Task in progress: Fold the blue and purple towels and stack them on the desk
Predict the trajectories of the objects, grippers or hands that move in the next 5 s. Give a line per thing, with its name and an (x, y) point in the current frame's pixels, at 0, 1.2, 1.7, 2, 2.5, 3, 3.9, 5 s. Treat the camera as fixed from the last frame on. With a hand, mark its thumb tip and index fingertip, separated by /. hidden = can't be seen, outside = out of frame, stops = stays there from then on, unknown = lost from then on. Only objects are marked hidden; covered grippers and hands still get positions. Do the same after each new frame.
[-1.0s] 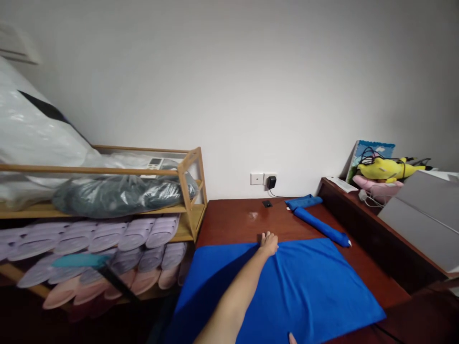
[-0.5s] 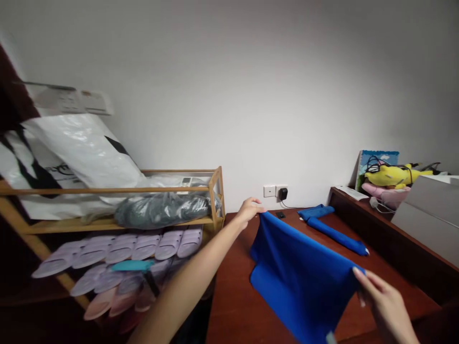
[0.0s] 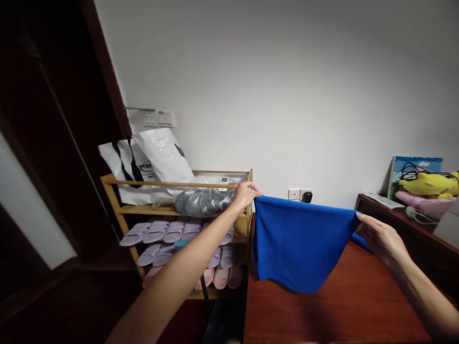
blue towel with white tag: (301, 241) (293, 250) (299, 252) (299, 276) (301, 299) (291, 281) (291, 284) (292, 288)
left hand: (265, 195)/(258, 193) (252, 225)/(247, 217) (257, 221)/(249, 226) (243, 258)/(235, 268) (264, 244)/(257, 251) (266, 237)/(261, 240) (277, 275)/(275, 255) (283, 330)/(283, 304)

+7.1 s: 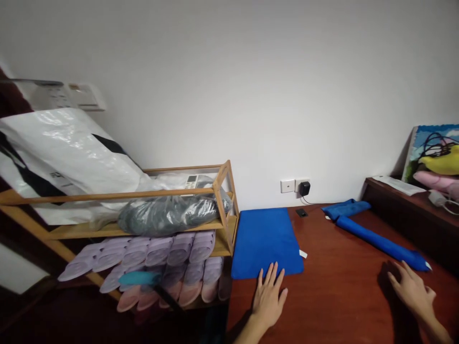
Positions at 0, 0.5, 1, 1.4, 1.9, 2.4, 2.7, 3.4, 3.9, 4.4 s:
dark purplish-blue towel: (380, 242) (380, 242) (374, 270) (368, 303) (307, 340) outside outside outside outside outside
left hand: (288, 289)/(286, 267) (288, 289)/(287, 267) (288, 289)/(286, 269) (287, 313)/(293, 287) outside outside outside outside/(292, 342) outside outside

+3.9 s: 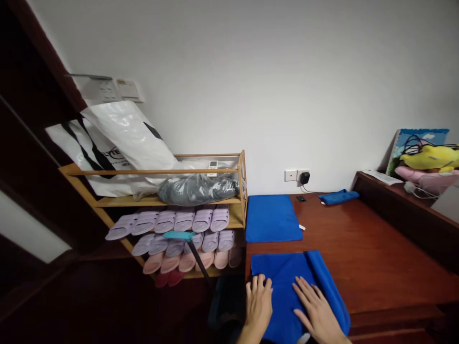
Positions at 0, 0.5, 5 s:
dark purplish-blue towel: (296, 294) (319, 295) (324, 271)
left hand: (268, 288)/(272, 280) (258, 284)/(261, 281) (255, 286)/(257, 265)
right hand: (299, 313)/(294, 285) (386, 283)/(377, 268) unknown

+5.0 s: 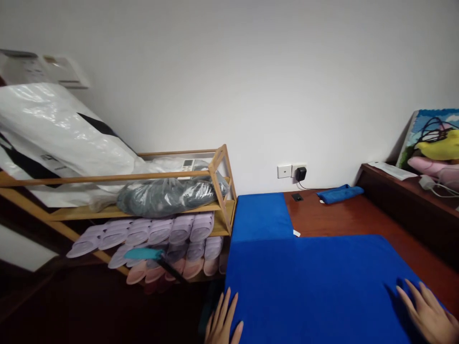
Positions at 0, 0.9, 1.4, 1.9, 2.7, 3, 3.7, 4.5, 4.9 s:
dark purplish-blue towel: (323, 291) (323, 291) (325, 295) (316, 317) outside outside outside outside outside
left hand: (236, 319)/(239, 292) (318, 241)/(314, 233) (319, 240)/(315, 233) (323, 237)/(319, 232) (201, 300)/(213, 280) (168, 284)/(177, 269) (210, 251)/(207, 245) outside (225, 271)/(217, 272)

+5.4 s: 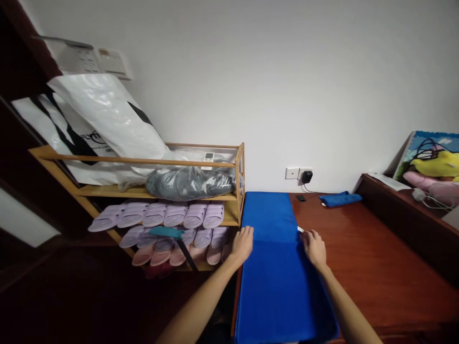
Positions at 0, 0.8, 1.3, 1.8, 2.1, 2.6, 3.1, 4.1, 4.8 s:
blue towel with white tag: (269, 217) (269, 217) (278, 238) (286, 252) (289, 268) stops
dark purplish-blue towel: (283, 290) (280, 294) (281, 309) (285, 324) (285, 322) (294, 322) (309, 319) (280, 256) (276, 250)
left hand: (255, 238)/(256, 230) (265, 256)/(264, 241) (267, 287)/(268, 264) (255, 301)/(261, 283) (247, 299)/(251, 293) (237, 304)/(232, 303) (230, 271)/(221, 273) (251, 201)/(248, 204) (263, 228)/(262, 217)
right hand: (303, 239)/(302, 234) (293, 253)/(294, 239) (301, 283)/(301, 263) (320, 307)/(316, 284) (324, 304)/(324, 299) (367, 320)/(362, 314) (409, 286)/(397, 271) (317, 210)/(317, 212) (290, 231)/(292, 222)

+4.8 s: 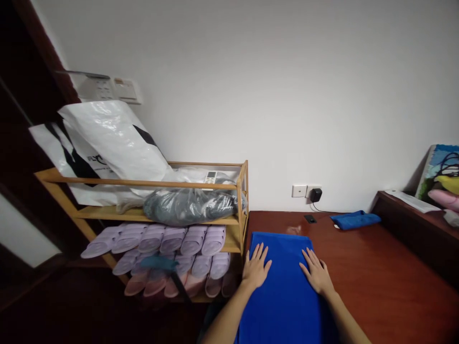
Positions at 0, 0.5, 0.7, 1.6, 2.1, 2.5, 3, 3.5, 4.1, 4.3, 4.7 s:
dark purplish-blue towel: (285, 291) (285, 291) (285, 291) (284, 276) (280, 246) stops
lighter blue towel: (356, 220) (356, 220) (356, 220) (356, 220) (356, 220) (356, 220) (356, 220) (355, 242) (352, 292) outside outside
left hand: (270, 256)/(268, 242) (281, 291)/(282, 269) (291, 308)/(295, 286) (287, 331)/(288, 301) (289, 296)/(287, 271) (288, 283)/(286, 260) (286, 288)/(285, 262) (283, 289)/(284, 263) (290, 292)/(293, 277) outside/(321, 332) outside
right hand: (301, 261)/(303, 248) (298, 275)/(299, 261) (289, 267)/(289, 253) (302, 319)/(297, 294) (294, 293)/(295, 273) (320, 261)/(318, 248) (332, 226)/(336, 222) unknown

